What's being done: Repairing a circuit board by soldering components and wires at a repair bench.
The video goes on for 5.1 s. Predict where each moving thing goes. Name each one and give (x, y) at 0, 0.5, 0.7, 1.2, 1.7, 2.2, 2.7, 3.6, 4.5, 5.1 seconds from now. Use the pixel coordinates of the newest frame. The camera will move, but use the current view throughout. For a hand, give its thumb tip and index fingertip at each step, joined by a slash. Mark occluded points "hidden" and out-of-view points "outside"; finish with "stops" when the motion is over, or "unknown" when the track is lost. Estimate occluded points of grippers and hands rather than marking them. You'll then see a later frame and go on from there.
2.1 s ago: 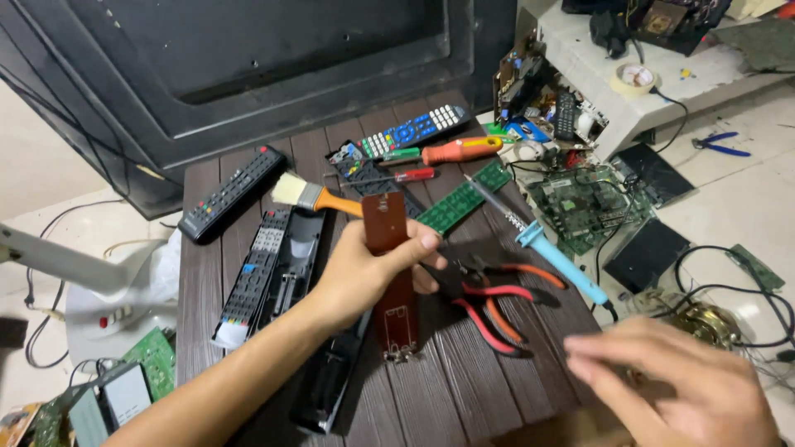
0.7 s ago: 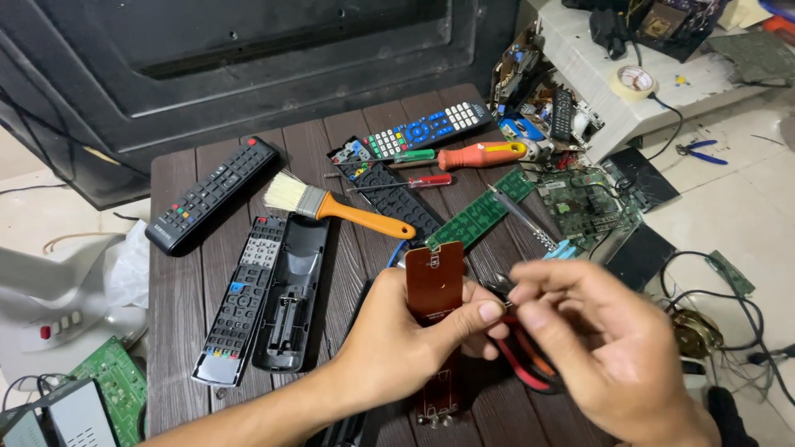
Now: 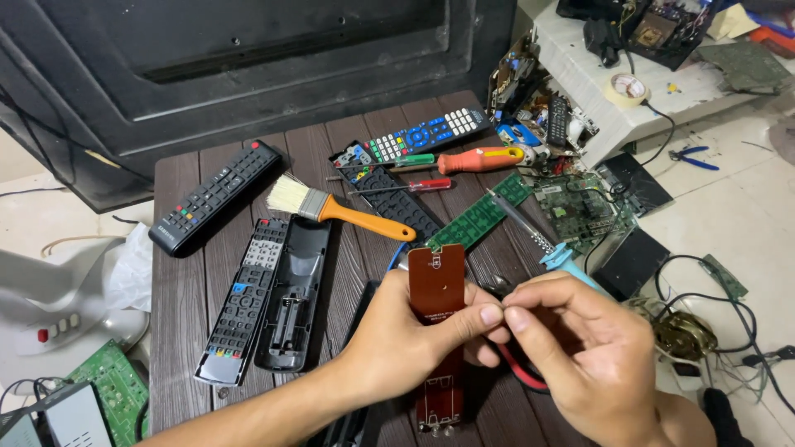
long brown and green circuit board: (437, 338) (428, 336) (427, 332) (441, 327) (443, 327) (441, 333) (466, 304) (470, 304) (467, 304) (467, 296)
small LED with wire leads: (504, 305) (496, 294) (492, 289) (483, 275) (479, 274) (481, 275) hidden hidden hidden hidden
left hand: (493, 315)/(495, 324) (427, 264)/(492, 300) (419, 252)/(489, 299) (434, 264)/(482, 283) (436, 265)/(481, 278) (441, 270)/(478, 290) (450, 282)/(465, 300) (442, 297)/(469, 300) (457, 333)/(466, 304) (447, 319)/(471, 286)
right hand: (519, 324)/(511, 310) (547, 300)/(555, 279) (506, 294)/(501, 274) (498, 279)/(519, 264) (495, 283)/(503, 273) (489, 283)/(500, 275) (492, 279)/(502, 271) (486, 292)/(500, 282) (493, 298)/(502, 293) (490, 297)/(507, 287)

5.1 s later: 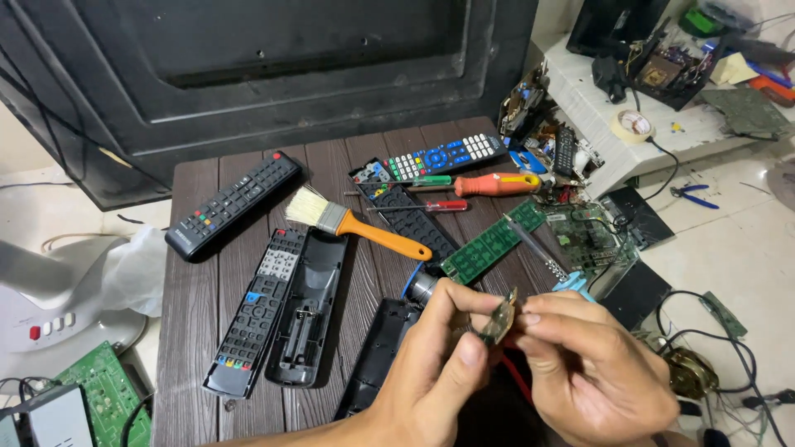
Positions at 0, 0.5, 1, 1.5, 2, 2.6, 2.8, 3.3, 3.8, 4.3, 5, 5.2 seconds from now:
long brown and green circuit board: (498, 324) (500, 345) (502, 353) (503, 356) (490, 320) (448, 324) (445, 327) (444, 324) (444, 320) (436, 322) (430, 326) (433, 328)
blue-handled soldering iron: (570, 283) (570, 283) (570, 283) (570, 283) (570, 283) (570, 283) (570, 283) (570, 283) (570, 283) (573, 289) (614, 347) (605, 353)
small LED with wire leads: hidden hidden hidden hidden (503, 308) (514, 314) (512, 324) (509, 322) (513, 316) (492, 286) (484, 275) (488, 280)
left hand: (481, 346)/(499, 313) (522, 389)/(490, 300) (517, 395)/(479, 319) (516, 394)/(479, 322) (473, 335)/(494, 303) (495, 336)/(502, 320) (495, 338)/(501, 330) (493, 330)/(496, 324) (496, 331)/(498, 320) (483, 298)/(483, 297) (474, 291)/(474, 290) (476, 295)/(475, 294)
right hand: (517, 326)/(535, 317) (527, 331)/(538, 313) (520, 375)/(543, 328) (527, 369)/(551, 330) (507, 315)/(524, 306) (517, 329)/(537, 318) (512, 335)/(530, 324) (506, 341)/(517, 330) (525, 335)/(516, 324) (582, 313)/(602, 291) (625, 368)/(648, 341) (615, 372)/(634, 346)

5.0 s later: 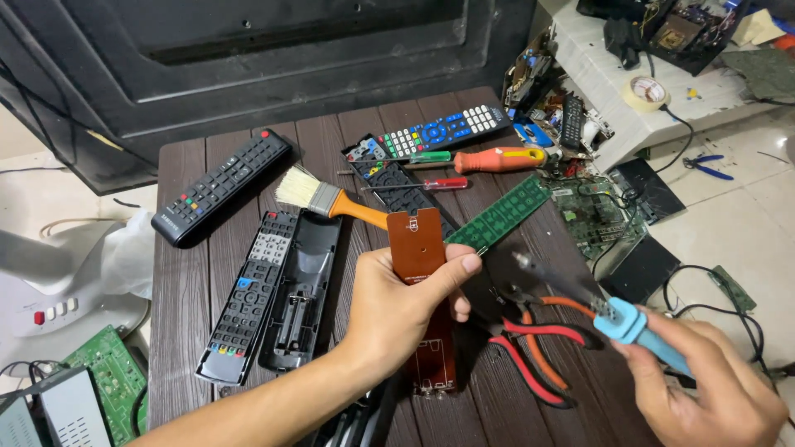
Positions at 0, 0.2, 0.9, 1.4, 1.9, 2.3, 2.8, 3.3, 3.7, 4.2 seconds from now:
blue-handled soldering iron: (619, 322) (608, 328) (611, 326) (603, 328) (607, 328) (610, 327) (624, 322) (610, 285) (599, 290) (600, 289)
small LED with wire leads: (481, 251) (485, 256) (491, 261) (493, 265) (492, 265) (492, 263) (492, 262) (488, 261) stops
left hand: (470, 267)/(471, 266) (473, 271)/(472, 270) (476, 275)/(479, 277) (477, 274)/(480, 281) (479, 276)/(481, 281) (476, 275)/(478, 280) (474, 272)/(477, 278) (470, 269)/(476, 279) (470, 265)/(475, 271) (471, 265)/(476, 270)
right hand: (629, 343)/(654, 315) (619, 347)/(639, 320) (617, 346)/(642, 320) (610, 347)/(635, 319) (623, 348)/(640, 320) (623, 352)/(641, 320) (630, 347)/(655, 321) (620, 310)/(637, 292) (619, 313)/(632, 291) (621, 322)/(629, 296)

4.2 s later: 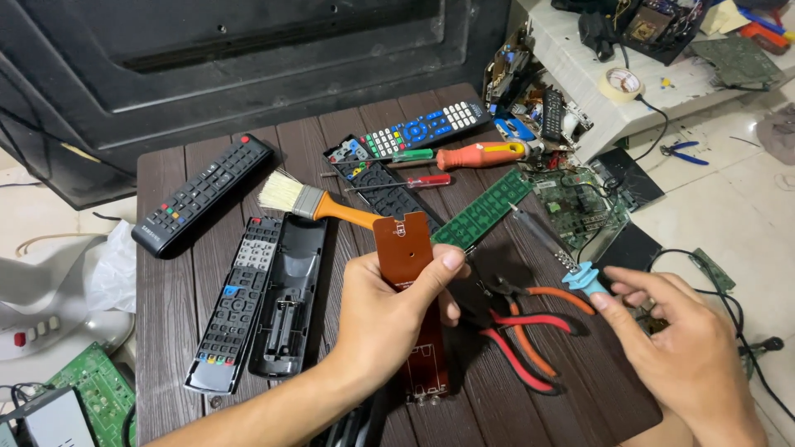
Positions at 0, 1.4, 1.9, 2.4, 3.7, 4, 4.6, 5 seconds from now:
long brown and green circuit board: (415, 308) (436, 339) (476, 303) (484, 304) (477, 300) (476, 300) stops
blue-handled soldering iron: (583, 277) (570, 264) stops
small LED with wire leads: (470, 250) (508, 308) (515, 297) (509, 296) (504, 288) (501, 286) (491, 285) (488, 283)
left hand: (453, 260)/(459, 264) (491, 314)/(499, 318) (479, 320)/(475, 297) (486, 330)/(478, 305) (484, 324)/(476, 302) (484, 323)/(475, 303) (480, 326)/(471, 306) (480, 327)/(468, 310)
right hand: (605, 308)/(612, 282) (521, 322)/(517, 308) (536, 308)/(539, 293) (531, 305)/(535, 289) (517, 295)/(524, 282) (515, 296)/(522, 281) (503, 293)/(506, 279) (502, 289)/(504, 280)

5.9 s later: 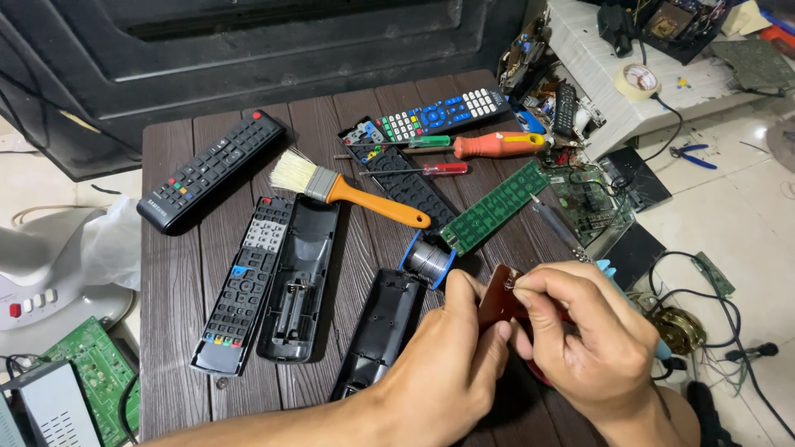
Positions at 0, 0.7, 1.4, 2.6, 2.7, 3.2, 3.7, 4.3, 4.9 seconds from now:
long brown and green circuit board: (497, 304) (498, 304) (502, 308) (504, 311) (503, 314) (493, 314) (495, 311) (538, 317) (535, 329)
left hand: (506, 333)/(490, 315) (509, 326)/(505, 296) (514, 339)/(500, 318) (506, 350)/(493, 322) (506, 350)/(495, 323) (504, 324)/(497, 309) (505, 324)/(496, 310) (522, 336)/(525, 289) (537, 353)/(535, 280)
right hand: (525, 288)/(530, 280) (539, 288)/(545, 283) (528, 295)/(537, 287) (526, 297)/(531, 293) (526, 298)/(533, 292) (532, 289)/(536, 278) (523, 294)/(526, 279) (558, 302)/(566, 285) (558, 308)/(564, 291)

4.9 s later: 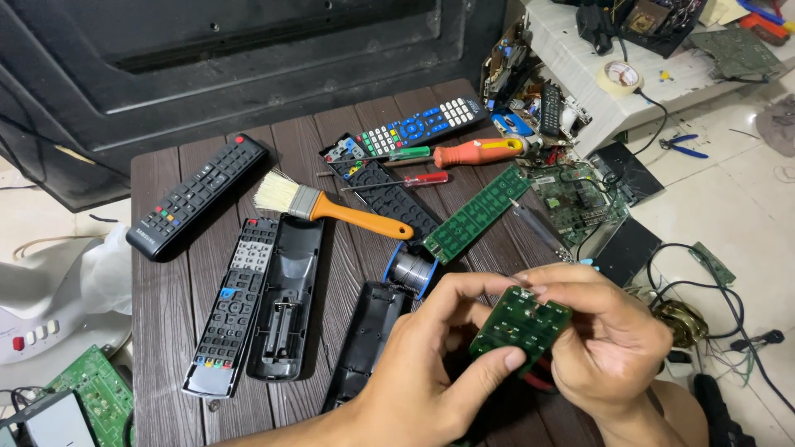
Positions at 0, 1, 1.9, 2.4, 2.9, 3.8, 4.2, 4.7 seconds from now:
long brown and green circuit board: (513, 335) (496, 362) (509, 370) (502, 369) (508, 358) (516, 359) stops
left hand: (512, 359)/(506, 287) (502, 344)/(503, 269) (515, 364)/(522, 303) (512, 356)/(511, 295) (512, 351)/(516, 297) (509, 340)/(516, 304) (513, 343)/(525, 309) (509, 341)/(523, 304)
right hand: (538, 311)/(542, 295) (540, 306)/(546, 289) (531, 314)/(542, 295) (534, 309)/(543, 293) (537, 308)/(543, 290) (541, 302)/(545, 286) (550, 300)/(549, 287) (592, 304)/(590, 287)

